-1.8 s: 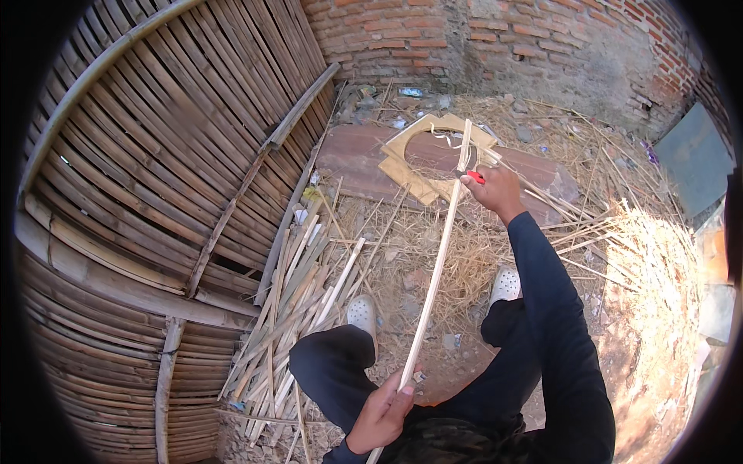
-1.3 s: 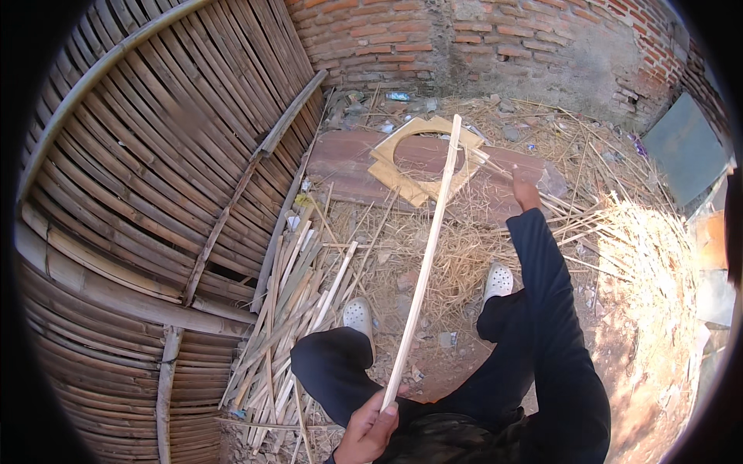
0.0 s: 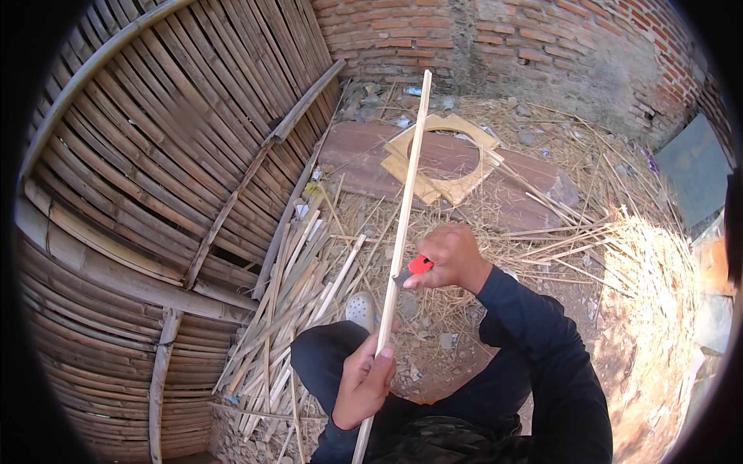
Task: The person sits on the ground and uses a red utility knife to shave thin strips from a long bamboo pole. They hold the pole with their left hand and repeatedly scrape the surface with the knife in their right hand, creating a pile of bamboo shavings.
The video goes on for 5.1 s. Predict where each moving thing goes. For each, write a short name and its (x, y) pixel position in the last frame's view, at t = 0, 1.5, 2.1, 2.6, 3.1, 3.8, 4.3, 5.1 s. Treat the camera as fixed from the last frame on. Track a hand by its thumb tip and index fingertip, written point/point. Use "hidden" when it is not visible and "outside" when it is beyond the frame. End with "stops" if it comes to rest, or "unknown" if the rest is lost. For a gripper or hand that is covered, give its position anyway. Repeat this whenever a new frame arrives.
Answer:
long pale bamboo strip: (396, 269) (403, 238) (417, 235) (417, 237) (416, 239) (444, 254) (445, 294) (416, 241)
red utility knife: (418, 267) (444, 210) (433, 240) (444, 213) (436, 234) (481, 179) (557, 182) (431, 247)
left hand: (392, 347)/(397, 324) (407, 238)/(416, 248) (410, 248)/(417, 260) (415, 254)/(420, 270) (415, 259)/(418, 277) (433, 304)/(432, 323) (415, 361)/(416, 372) (415, 264)/(418, 284)
right hand: (405, 273)/(435, 251) (435, 222)/(440, 205) (421, 248)/(441, 244) (436, 216)/(457, 216) (423, 242)/(445, 234) (474, 178)/(488, 184) (552, 183)/(556, 202) (420, 260)/(439, 246)

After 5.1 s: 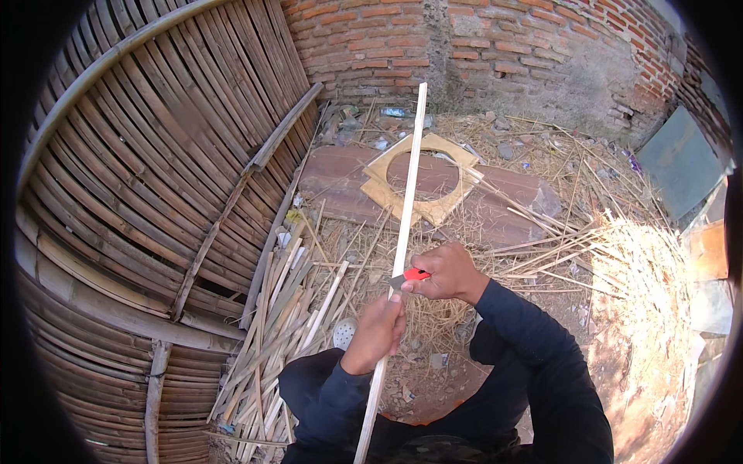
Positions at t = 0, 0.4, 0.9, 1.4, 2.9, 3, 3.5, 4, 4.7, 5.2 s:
long pale bamboo strip: (397, 271) (394, 276) (396, 287) (399, 286) (396, 274) (396, 274) (401, 280) (421, 281) (506, 320) (397, 274)
red utility knife: (413, 275) (414, 270) (418, 268) (421, 267) (423, 261) (423, 260) (427, 237) (449, 209) (449, 222) (449, 234)
left hand: (397, 294)/(402, 313) (394, 303)/(395, 324) (397, 316)/(398, 334) (398, 321)/(401, 338) (405, 314)/(399, 287) (404, 315)/(400, 288) (407, 328)/(402, 300) (421, 342)/(416, 312) (455, 387)/(461, 355) (399, 299)/(397, 274)
right hand: (403, 289)/(422, 273) (402, 277)/(425, 265) (406, 272)/(428, 266) (410, 268)/(433, 263) (409, 276)/(435, 260) (408, 274)/(435, 258) (414, 243)/(438, 242) (437, 214)/(457, 214) (518, 182)/(518, 197) (437, 237)/(460, 242)

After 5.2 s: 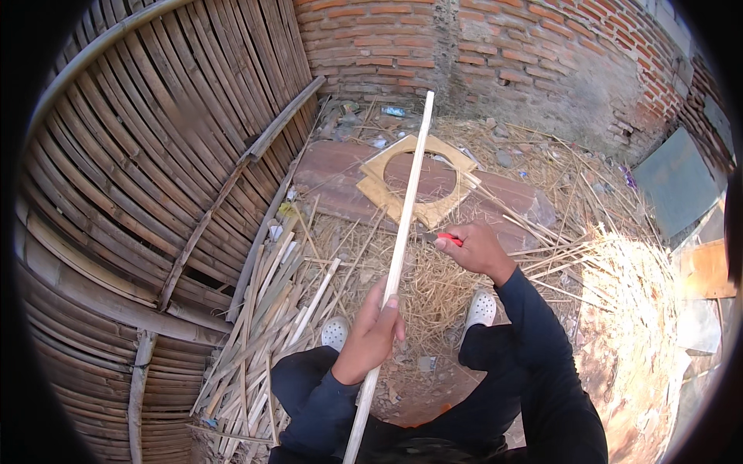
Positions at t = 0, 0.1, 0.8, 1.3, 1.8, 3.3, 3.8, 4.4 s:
long pale bamboo strip: (394, 276) (399, 269) (394, 266) (396, 278) (427, 299) (390, 277) (419, 290) (425, 307)
red utility knife: (447, 238) (427, 257) (420, 249) (435, 215) (485, 182) (413, 256) (467, 197) (484, 197)
left hand: (396, 302)/(394, 276) (405, 282)/(402, 255) (397, 298)/(394, 268) (397, 315)/(394, 285) (418, 341)/(413, 308) (392, 317)/(390, 288) (413, 343)/(411, 308) (420, 341)/(421, 309)
right hand: (436, 241)/(456, 247) (417, 261)/(438, 258) (404, 262)/(426, 250) (421, 220)/(442, 221) (471, 184)/(482, 197) (400, 260)/(422, 257) (455, 196)/(469, 207) (473, 194)/(484, 205)

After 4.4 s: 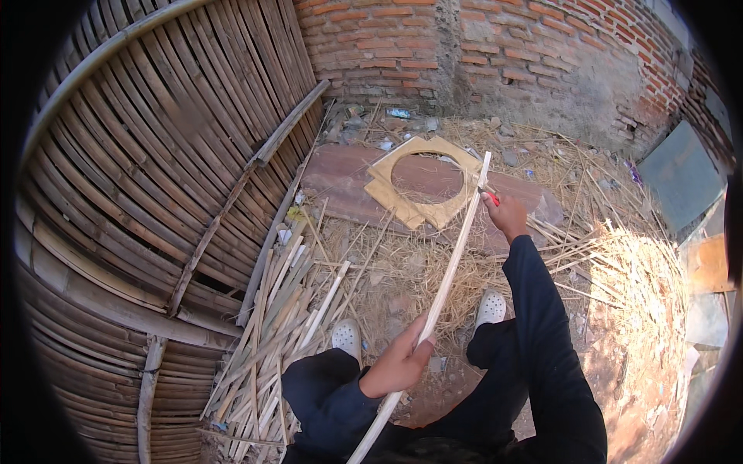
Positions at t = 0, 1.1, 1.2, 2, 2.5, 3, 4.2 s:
long pale bamboo strip: (437, 309) (395, 296) (393, 297) (440, 306) (403, 286) (443, 298) (408, 288)
red utility knife: (492, 197) (419, 260) (421, 248) (482, 206) (425, 259) (489, 188) (437, 241)
left hand: (432, 342)/(432, 310) (399, 326)/(393, 293) (399, 327)/(393, 295) (429, 369)/(427, 336) (405, 339)/(402, 310) (433, 369)/(432, 336) (405, 319)/(399, 291)
right hand: (481, 195)/(492, 206) (406, 270)/(427, 262) (409, 257)/(431, 251) (468, 196)/(484, 214) (410, 271)/(433, 262) (471, 190)/(484, 204) (424, 241)/(441, 248)

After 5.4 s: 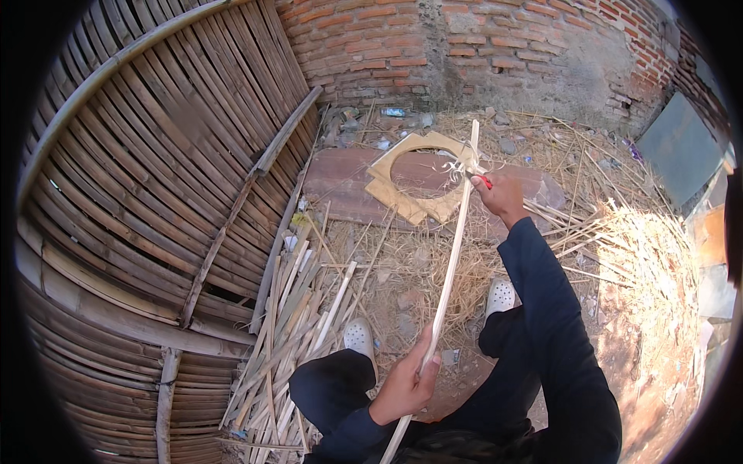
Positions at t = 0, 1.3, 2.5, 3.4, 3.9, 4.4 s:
long pale bamboo strip: (446, 292) (404, 267) (398, 282) (407, 278) (407, 272) (407, 279)
red utility knife: (483, 180) (426, 251) (420, 250) (430, 259) (424, 258) (430, 246)
left hand: (437, 360)/(427, 325) (405, 303)/(399, 268) (394, 329)/(391, 290) (410, 318)/(403, 289) (407, 321)/(400, 287) (408, 328)/(401, 295)
right hand: (472, 180)/(485, 187) (412, 256)/(438, 247) (410, 249)/(433, 245) (419, 261)/(445, 257) (410, 268)/(436, 260) (421, 246)/(444, 247)

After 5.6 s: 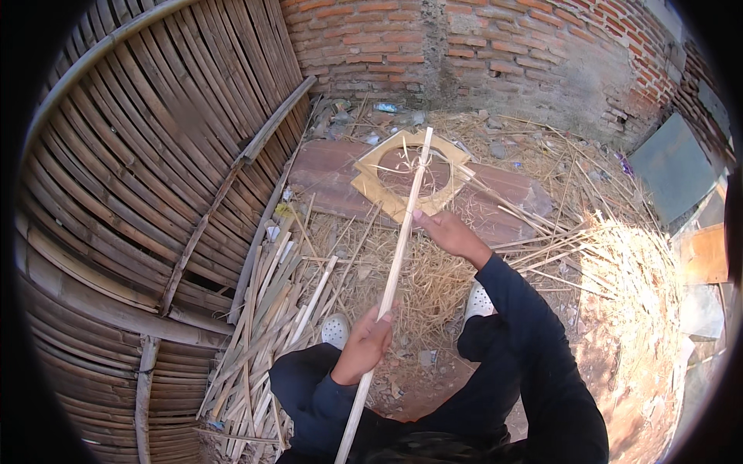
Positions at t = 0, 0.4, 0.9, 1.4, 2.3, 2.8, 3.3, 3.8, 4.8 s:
long pale bamboo strip: (389, 293) (376, 281) (374, 269) (397, 275) (391, 297) (388, 286) (416, 301) (381, 292) (385, 297)
red utility knife: hidden (404, 243) (390, 269) (427, 219) (416, 248) (409, 267) (456, 186) (394, 291) (414, 231)
left hand: (389, 315)/(399, 304) (389, 326)/(389, 311) (392, 338)/(384, 319) (411, 356)/(403, 333) (393, 368)/(384, 336) (397, 363)/(381, 328) (411, 382)/(397, 350) (383, 365)/(371, 331) (381, 383)/(371, 350)
right hand: (418, 216)/(432, 242) (387, 258)/(416, 254) (378, 275)/(405, 264) (412, 225)/(439, 218) (419, 236)/(441, 250) (393, 283)/(425, 263) (439, 192)/(459, 205) (384, 301)/(411, 286) (399, 240)/(426, 235)

